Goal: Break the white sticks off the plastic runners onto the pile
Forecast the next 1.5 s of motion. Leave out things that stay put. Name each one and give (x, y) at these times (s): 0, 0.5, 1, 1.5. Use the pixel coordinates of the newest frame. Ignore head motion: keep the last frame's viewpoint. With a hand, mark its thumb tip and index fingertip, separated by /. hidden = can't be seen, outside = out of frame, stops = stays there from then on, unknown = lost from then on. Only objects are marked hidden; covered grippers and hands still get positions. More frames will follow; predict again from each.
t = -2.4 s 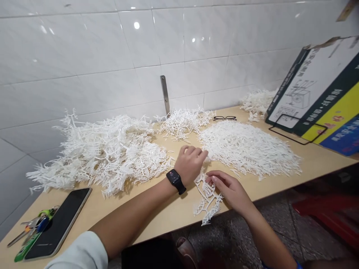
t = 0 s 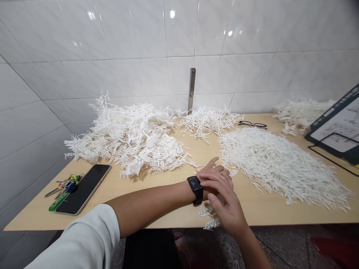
right hand: (209, 193)/(201, 187) (202, 194)/(202, 172) (206, 197)/(201, 187) (202, 196)/(197, 182)

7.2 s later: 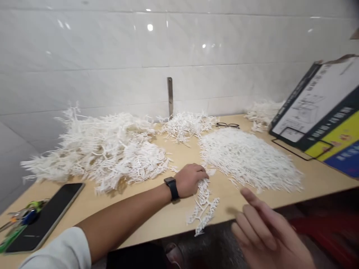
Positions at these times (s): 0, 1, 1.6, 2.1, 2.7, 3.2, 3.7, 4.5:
white branched plastic runner: (203, 205) (204, 207) (206, 209) (200, 215) (200, 216) (197, 217) (206, 222) (203, 221)
left hand: (200, 180)/(210, 181) (200, 178)/(210, 180) (212, 183)/(220, 181) (215, 195)/(222, 188) (214, 195)/(221, 187) (213, 193)/(221, 185) (213, 191)/(220, 184) (212, 194)/(218, 184)

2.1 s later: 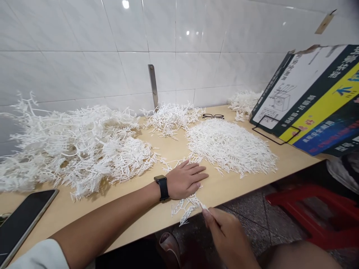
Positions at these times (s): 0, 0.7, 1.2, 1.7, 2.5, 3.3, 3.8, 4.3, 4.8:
white branched plastic runner: (188, 205) (189, 206) (185, 207) (194, 211) (191, 210) (195, 220) (188, 233) (199, 225) (185, 181)
left hand: (201, 185)/(208, 177) (200, 185)/(207, 176) (200, 183)/(207, 175) (199, 181)/(206, 173) (199, 184)/(204, 174) (203, 190)/(207, 177) (200, 183)/(206, 174) (198, 180)/(204, 171) (183, 157)/(183, 159)
right hand: (203, 214)/(210, 234) (222, 168)/(217, 154) (199, 205)/(203, 218) (212, 248)/(214, 256) (198, 216)/(197, 213) (181, 231)/(180, 253) outside (203, 252)/(192, 249) (191, 173)/(190, 170)

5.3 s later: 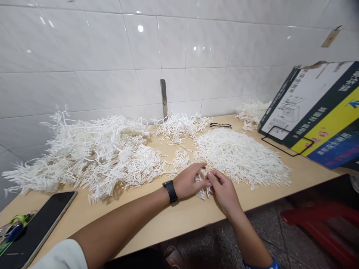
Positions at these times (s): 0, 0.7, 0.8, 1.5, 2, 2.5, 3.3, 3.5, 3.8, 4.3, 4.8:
white branched plastic runner: (203, 185) (197, 186) (196, 186) (194, 193) (192, 194) (193, 195) (194, 190) stops
left hand: (211, 186)/(209, 171) (205, 186)/(201, 185) (204, 188)/(200, 186) (202, 200)/(197, 196) (203, 205)/(198, 200) (201, 204)/(198, 200) (203, 196)/(199, 193) (203, 196)/(199, 192) (204, 193)/(200, 190) (200, 190)/(202, 189) (204, 191)/(201, 191)
right hand: (207, 174)/(206, 180) (201, 176)/(206, 188) (200, 178)/(204, 187) (198, 190)/(206, 203) (197, 198)/(204, 211) (218, 175)/(224, 183) (204, 155)/(199, 151) (202, 155)/(198, 152) (207, 167)/(204, 171) (199, 190)/(204, 197) (211, 185)/(219, 201)

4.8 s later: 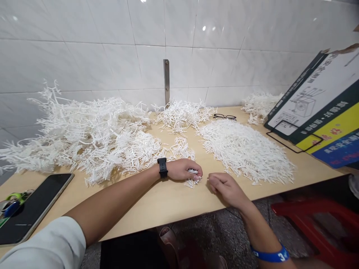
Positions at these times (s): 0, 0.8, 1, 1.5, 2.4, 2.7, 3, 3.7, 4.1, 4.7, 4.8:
right hand: (211, 176)/(218, 192) (203, 177)/(205, 179) (200, 179)/(203, 186) (201, 180)/(206, 188) (201, 180)/(202, 184) (201, 180)/(199, 182) (201, 182)/(198, 183) (206, 184)/(210, 192) (207, 187)/(213, 195) stops

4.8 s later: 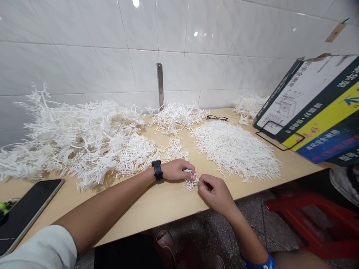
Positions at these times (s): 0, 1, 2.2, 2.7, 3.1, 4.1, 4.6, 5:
white branched plastic runner: (190, 179) (190, 176) (189, 170) (190, 173) (187, 168) (194, 169) stops
left hand: (197, 181)/(193, 181) (196, 175)/(192, 177) (194, 168)/(189, 170) (195, 171)/(191, 174) (194, 163)/(190, 168) (188, 163)/(194, 168) (198, 165)/(191, 172) (199, 166)/(190, 174)
right hand: (202, 186)/(205, 192) (205, 168)/(205, 171) (211, 180)/(205, 182) (195, 176)/(193, 177) (205, 182)/(202, 186) (196, 168)/(194, 173) (191, 172)/(191, 176) (193, 177)/(195, 191)

